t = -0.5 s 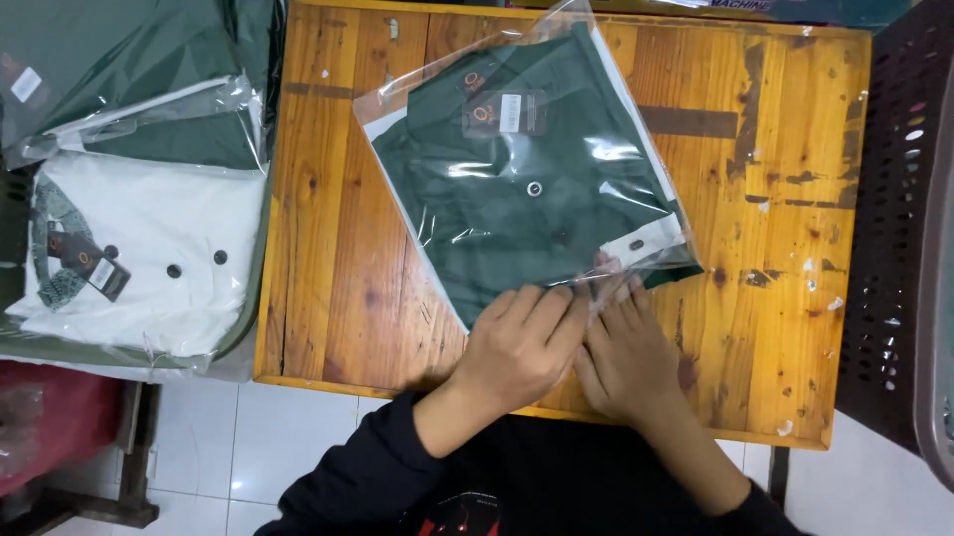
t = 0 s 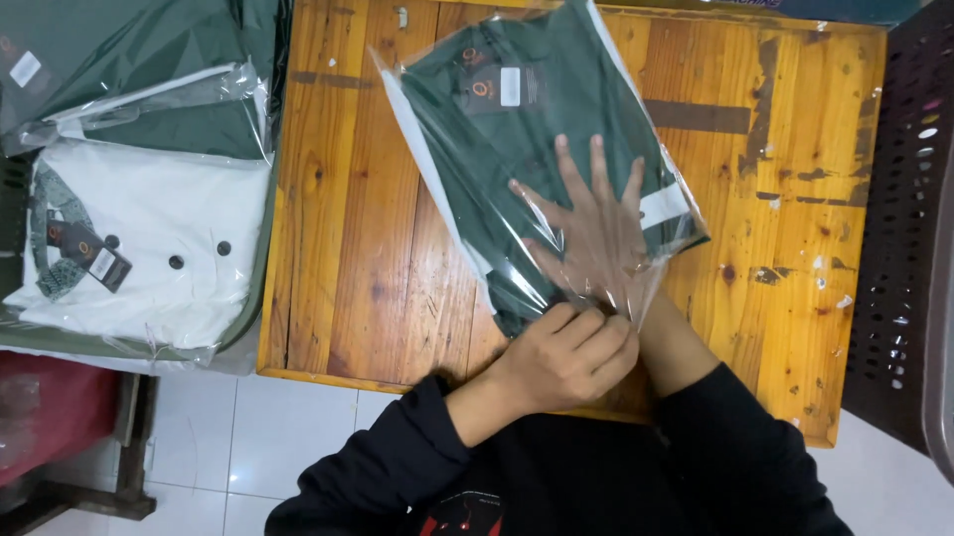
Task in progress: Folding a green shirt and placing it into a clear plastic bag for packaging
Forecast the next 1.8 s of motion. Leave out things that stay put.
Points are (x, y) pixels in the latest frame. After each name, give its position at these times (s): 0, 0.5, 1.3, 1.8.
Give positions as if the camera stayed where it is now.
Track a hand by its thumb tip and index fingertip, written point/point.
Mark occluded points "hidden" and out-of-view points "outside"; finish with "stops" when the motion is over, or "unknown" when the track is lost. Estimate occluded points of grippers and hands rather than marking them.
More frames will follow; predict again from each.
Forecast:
clear plastic bag: (540, 164) (545, 175) (544, 200) (540, 184)
left hand: (637, 338)/(631, 334) (483, 324)/(423, 293) (560, 385)/(529, 330) (562, 385)/(530, 322)
right hand: (527, 242)/(508, 186) (524, 252)/(529, 186) (487, 312)/(503, 223) (488, 268)/(485, 200)

